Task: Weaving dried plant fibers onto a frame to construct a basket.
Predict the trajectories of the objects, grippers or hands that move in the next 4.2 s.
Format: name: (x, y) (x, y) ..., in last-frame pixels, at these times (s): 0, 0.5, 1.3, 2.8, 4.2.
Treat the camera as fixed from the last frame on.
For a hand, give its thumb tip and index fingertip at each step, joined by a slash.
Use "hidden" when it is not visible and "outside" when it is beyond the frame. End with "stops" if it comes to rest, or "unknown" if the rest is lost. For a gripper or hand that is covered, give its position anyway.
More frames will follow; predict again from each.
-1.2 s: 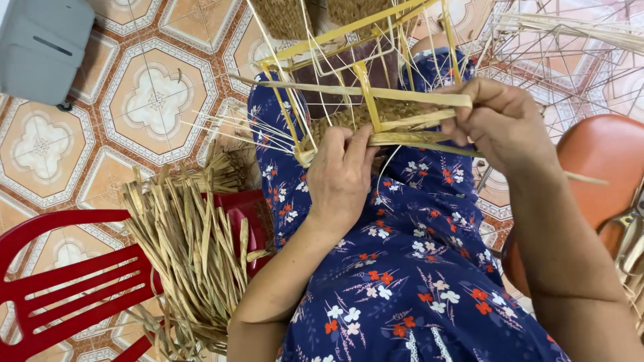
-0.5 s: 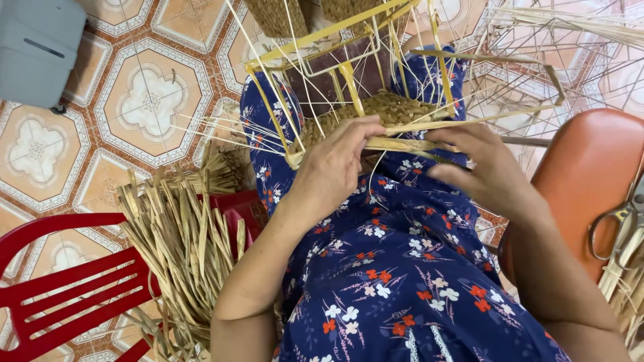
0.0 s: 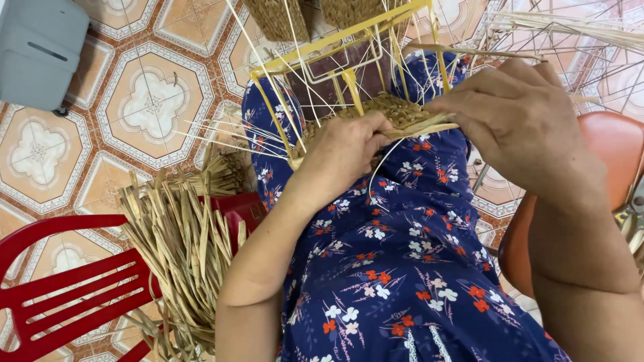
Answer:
pale dried fiber strand: (428, 123) (475, 87) (407, 132) (482, 77) (425, 118)
left hand: (388, 139)/(385, 130) (383, 129)/(381, 119) (386, 138)/(389, 119) (394, 131)/(390, 126) (408, 115)/(409, 116)
right hand: (449, 117)/(431, 111) (437, 149)/(432, 137) (392, 133)/(391, 122) (424, 155)/(423, 152) (427, 88)/(440, 74)

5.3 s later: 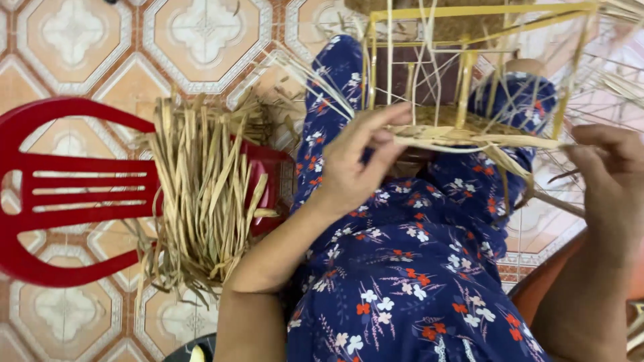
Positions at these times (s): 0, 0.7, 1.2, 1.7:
pale dried fiber strand: (513, 141) (536, 139) stops
greenish-brown dried fiber strand: hidden (198, 169) (159, 123) (521, 224)
left hand: (393, 138)/(393, 106) (209, 161)/(203, 160) (157, 120)/(170, 119) (468, 210)/(485, 189)

